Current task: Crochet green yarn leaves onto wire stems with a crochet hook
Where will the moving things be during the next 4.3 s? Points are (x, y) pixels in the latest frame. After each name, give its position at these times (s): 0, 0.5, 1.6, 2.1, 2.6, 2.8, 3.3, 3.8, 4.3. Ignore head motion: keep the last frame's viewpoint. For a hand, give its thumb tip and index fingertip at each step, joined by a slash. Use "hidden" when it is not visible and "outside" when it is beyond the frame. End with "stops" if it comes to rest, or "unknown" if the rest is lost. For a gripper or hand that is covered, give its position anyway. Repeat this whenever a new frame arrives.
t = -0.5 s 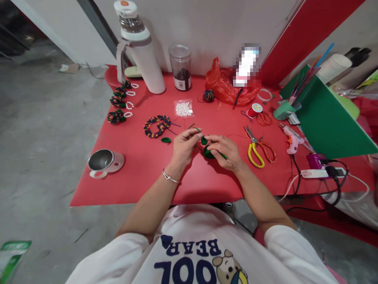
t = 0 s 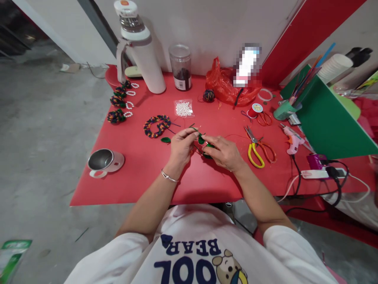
green-handled crochet hook: (211, 146) (211, 146) (211, 147) (209, 146) (210, 146) (219, 155) (215, 158) (226, 150) (229, 148)
right hand: (206, 152)/(200, 150) (206, 153)/(200, 150) (205, 153)/(200, 150) (204, 153)/(199, 150) (206, 152)/(199, 149) (208, 150)/(201, 149) (206, 150)/(200, 145) (212, 148)/(206, 144) (213, 148)/(207, 145)

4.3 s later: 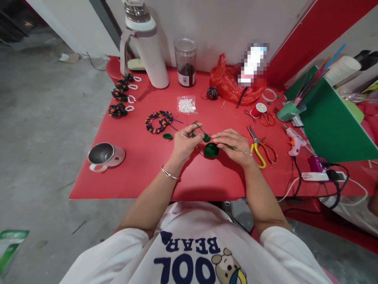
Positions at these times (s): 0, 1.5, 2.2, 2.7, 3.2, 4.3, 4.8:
green-handled crochet hook: (232, 148) (232, 139) (227, 138) (230, 140) (234, 143) (234, 136) (233, 135)
green crocheted leaf with wire stem: (207, 138) (209, 143) (210, 143) (210, 146) stops
left hand: (206, 135)/(203, 125) (210, 139)/(206, 120) (211, 139)/(208, 124) (210, 144)/(210, 123) (206, 150)/(213, 129) (214, 143)/(210, 122) (215, 145)/(211, 123)
right hand: (216, 146)/(210, 143) (225, 136)/(221, 136) (225, 134)/(220, 134) (227, 138)/(223, 138) (227, 146)/(223, 145) (230, 132)/(226, 133) (230, 131)/(226, 131)

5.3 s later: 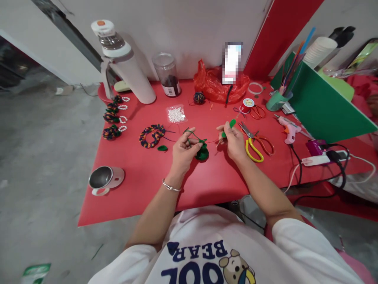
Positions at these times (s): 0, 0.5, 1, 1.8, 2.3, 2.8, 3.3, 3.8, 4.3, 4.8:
green-handled crochet hook: (229, 129) (208, 136) stops
green crocheted leaf with wire stem: (203, 146) (201, 142) (203, 144) (206, 140) (208, 142) (206, 143) (206, 142) (201, 143) (195, 148) (198, 148)
scissors with yellow and red handles: (253, 142) (253, 142) (253, 142) (253, 142) (253, 142) (252, 143) (261, 154) (198, 192) (202, 182) (205, 179)
left hand: (205, 144)/(196, 129) (204, 141)/(193, 127) (205, 144)/(197, 130) (205, 141)/(197, 131) (200, 141)/(197, 141) (193, 141)/(189, 140) (192, 149)/(189, 145) (189, 145)/(186, 143) (190, 151)/(192, 143) (200, 155)/(202, 151)
right hand: (226, 122)/(217, 130) (209, 135)/(208, 136) (208, 147)/(203, 142) (209, 137)/(208, 134) (221, 128)/(219, 124) (254, 150)/(257, 140) (250, 158)/(256, 141) (195, 175)/(185, 181) (196, 166)/(189, 169) (198, 166)/(194, 170)

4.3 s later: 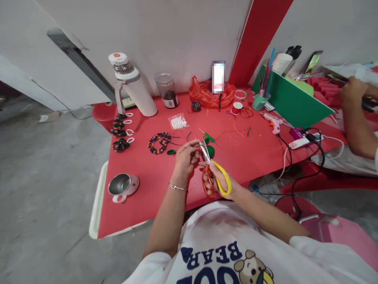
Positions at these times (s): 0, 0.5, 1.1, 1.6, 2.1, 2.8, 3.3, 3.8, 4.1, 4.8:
green crocheted leaf with wire stem: (201, 145) (205, 144) (204, 145) (203, 146) (202, 145) (199, 133) (193, 141) (192, 141) (194, 144) (186, 143)
scissors with yellow and red handles: (213, 172) (216, 168) (221, 170) (253, 143) (258, 141) stops
left hand: (198, 149)/(199, 142) (209, 149)/(208, 147) (209, 151)/(211, 156) (188, 141)/(191, 144) (192, 144)/(190, 141) (184, 139)/(181, 140) (196, 140)/(192, 138) (195, 141)/(191, 136) (196, 144)/(194, 140) (187, 138)/(185, 136)
right hand: (207, 159)/(199, 165) (209, 157)/(204, 164) (215, 157)/(206, 165) (253, 145)/(257, 137) (204, 143)/(203, 139) (201, 134)/(201, 133) (204, 134)/(201, 134) (207, 133)/(206, 130) (208, 137)/(207, 133) (203, 137)/(201, 137)

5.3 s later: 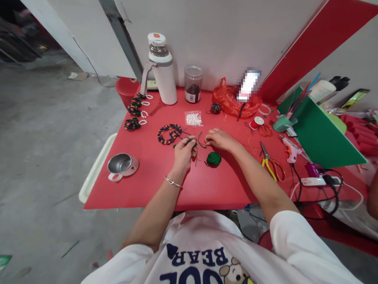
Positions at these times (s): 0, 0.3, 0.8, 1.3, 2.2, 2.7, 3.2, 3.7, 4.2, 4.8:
green crocheted leaf with wire stem: (194, 145) (194, 145) (197, 150) (199, 150) (205, 149) (207, 150) (209, 147) stops
short dark green yarn scrap: (200, 141) (200, 143) (209, 139) (208, 143) (215, 137) stops
left hand: (197, 139)/(196, 137) (198, 144)/(197, 136) (195, 137)/(198, 138) (200, 150)/(199, 138) (207, 149)/(201, 140) (210, 151)/(204, 138) (209, 145)/(201, 150) (209, 147)/(204, 145) (211, 148)/(206, 143) (208, 145)/(205, 144)
right hand: (205, 144)/(206, 145) (207, 143)/(207, 144) (214, 138)/(209, 139) (204, 146)/(203, 145) (213, 142)/(211, 134) (207, 147)/(204, 147) (211, 141)/(210, 145) (210, 142)/(210, 146) (210, 142)/(210, 145) (213, 139)/(212, 143)

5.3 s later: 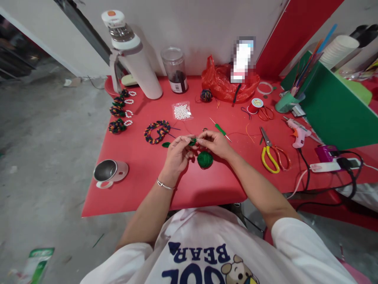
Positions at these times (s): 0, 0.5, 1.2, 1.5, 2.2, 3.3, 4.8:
left hand: (192, 139)/(190, 140) (188, 135)/(186, 138) (197, 141)/(193, 138) (197, 143)/(194, 139) (198, 139)/(195, 142) (200, 142)/(195, 141) (194, 137)/(195, 142)
right hand: (195, 141)/(197, 141) (196, 141)/(198, 138) (197, 140)/(196, 142) (197, 141)/(196, 143) (199, 141)/(195, 136) (201, 135)/(195, 137) (198, 138)/(197, 142)

